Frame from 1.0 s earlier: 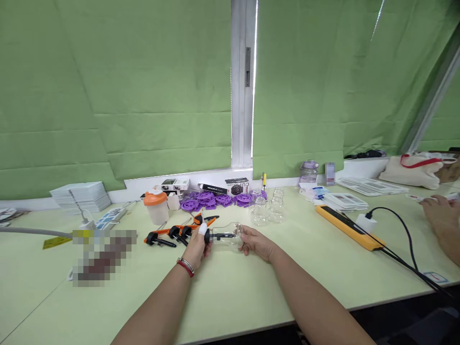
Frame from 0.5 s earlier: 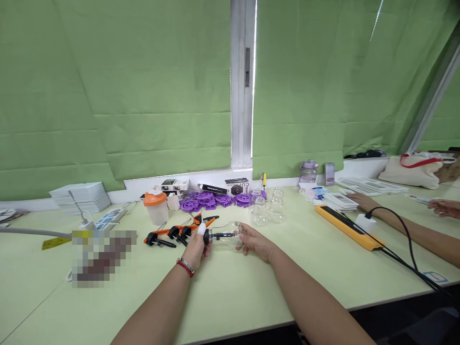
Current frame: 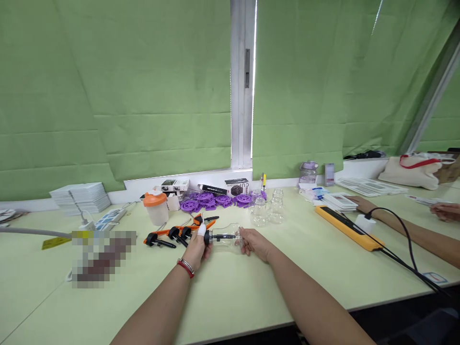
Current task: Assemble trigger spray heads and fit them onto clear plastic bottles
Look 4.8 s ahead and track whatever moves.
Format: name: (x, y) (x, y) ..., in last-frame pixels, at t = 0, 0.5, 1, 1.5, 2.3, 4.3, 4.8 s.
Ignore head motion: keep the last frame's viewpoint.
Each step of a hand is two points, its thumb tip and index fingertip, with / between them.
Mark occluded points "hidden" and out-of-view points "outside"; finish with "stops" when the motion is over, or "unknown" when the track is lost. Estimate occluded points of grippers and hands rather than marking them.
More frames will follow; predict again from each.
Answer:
right hand: (239, 227)/(235, 238) (240, 227)/(234, 231) (239, 229)/(233, 228) (238, 233)/(234, 225) (239, 230)/(233, 227) (239, 227)/(233, 228) (238, 234)/(234, 222)

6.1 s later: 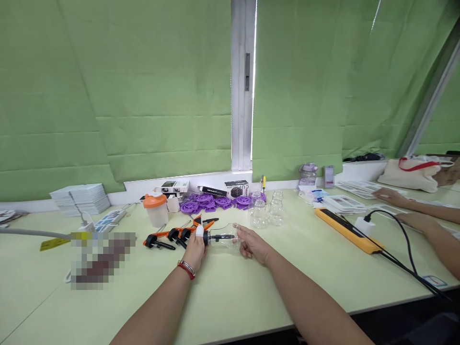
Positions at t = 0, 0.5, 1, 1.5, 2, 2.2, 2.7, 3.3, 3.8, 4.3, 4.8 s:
clear plastic bottle: (228, 239) (228, 239) (228, 237) (233, 217) (233, 212) stops
black and orange trigger spray head: (206, 238) (206, 237) (212, 232) (233, 203) (233, 197) stops
clear plastic bottle: (260, 216) (260, 216) (260, 216) (260, 216) (260, 216) (260, 216) (260, 216) (259, 212) (256, 215) (251, 220) (231, 233)
black and orange trigger spray head: (196, 223) (196, 223) (196, 223) (196, 223) (196, 223) (196, 223) (200, 222) (196, 234) (196, 233) (194, 232) (200, 235)
right hand: (237, 230)/(232, 225) (237, 231)/(231, 228) (227, 251)/(231, 223) (229, 222)/(239, 213) (228, 218)/(236, 202) (218, 227)/(209, 214) (218, 226)/(213, 226) (251, 215)/(268, 203) (253, 224)/(265, 216) (248, 228)/(254, 210) (245, 240)/(234, 219)

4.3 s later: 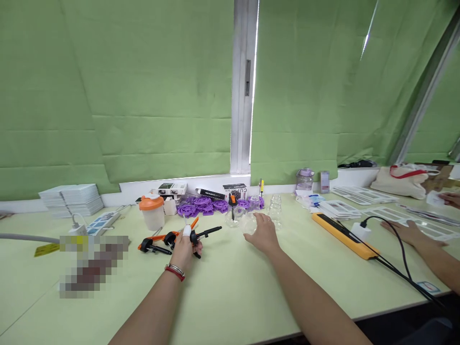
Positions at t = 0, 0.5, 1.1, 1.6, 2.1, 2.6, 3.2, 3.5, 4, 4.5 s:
clear plastic bottle: (250, 224) (230, 237) (225, 244) (225, 245) (226, 246) (226, 245) (226, 247) (227, 249) (226, 243) (226, 244)
black and orange trigger spray head: (193, 237) (199, 239) (204, 244) stops
left hand: (193, 225)/(195, 233) (197, 227)/(202, 233) (205, 229)/(207, 237) (203, 228)/(206, 241) (205, 229)/(207, 247) (202, 229)/(205, 245) (202, 229)/(206, 244) stops
right hand: (247, 233)/(253, 214) (244, 244)/(233, 223) (236, 251)/(227, 229) (233, 254)/(225, 232) (230, 253)/(230, 231) (228, 255)/(232, 234) (228, 258)/(232, 235) (232, 237)/(233, 238) (234, 243)/(231, 226) (237, 234)/(231, 228)

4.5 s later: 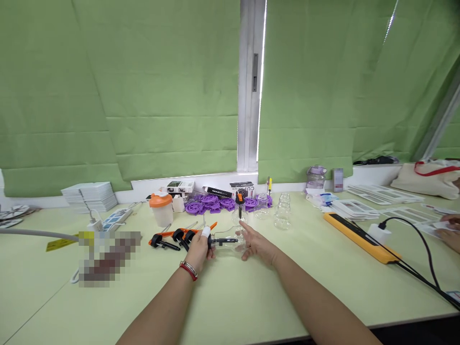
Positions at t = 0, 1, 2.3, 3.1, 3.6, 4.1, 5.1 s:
right hand: (243, 231)/(238, 226) (242, 231)/(237, 228) (244, 228)/(237, 236) (242, 237)/(236, 226) (241, 236)/(236, 225) (240, 239)/(236, 222) (240, 243)/(236, 221)

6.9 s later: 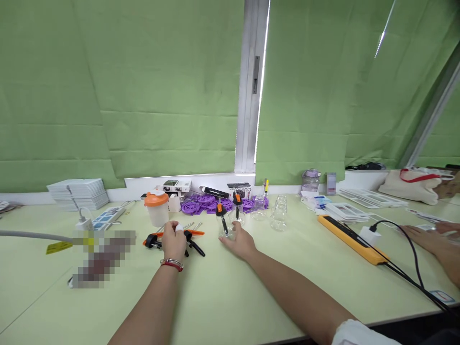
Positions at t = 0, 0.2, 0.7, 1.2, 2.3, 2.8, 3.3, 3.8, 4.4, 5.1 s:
clear plastic bottle: (226, 229) (221, 220) stops
black and orange trigger spray head: (221, 210) (217, 203) (219, 201) stops
clear plastic bottle: (279, 218) (279, 218) (279, 218) (281, 215) (257, 226) (237, 236) (235, 239) (229, 242) (235, 245) (229, 244)
black and orange trigger spray head: (188, 236) (188, 236) (187, 234) (200, 239) (208, 230) (212, 235) (216, 237) (211, 240) (216, 242) (208, 243)
left hand: (180, 226)/(179, 223) (182, 229)/(181, 223) (189, 235)/(188, 231) (205, 240)/(199, 235) (210, 240)/(206, 227) (218, 246)/(214, 231) (221, 248)/(219, 233) (208, 227)/(210, 238) (212, 228)/(214, 240) (206, 227)/(208, 237)
right hand: (221, 237)/(232, 223) (216, 228)/(227, 217) (214, 224)/(227, 211) (273, 218)/(289, 213) (258, 236)/(260, 216) (247, 247)/(239, 223) (245, 250)/(237, 226) (242, 251)/(230, 232) (241, 237)/(240, 228) (240, 229)/(232, 232)

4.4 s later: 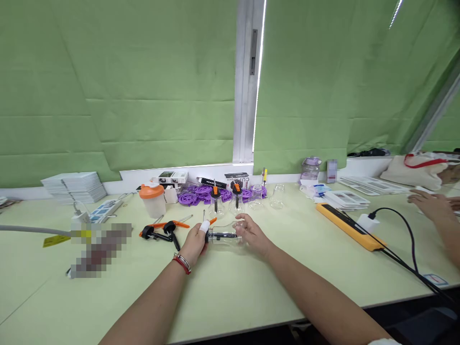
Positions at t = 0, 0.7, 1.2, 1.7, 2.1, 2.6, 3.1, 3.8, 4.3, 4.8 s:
right hand: (236, 228)/(235, 219) (236, 220)/(228, 222) (234, 219)/(228, 223) (233, 226)/(228, 221) (233, 225)/(227, 222) (232, 229)/(229, 221) (234, 226)/(232, 214) (236, 222)/(227, 224) (234, 225)/(230, 219) (234, 229)/(232, 214)

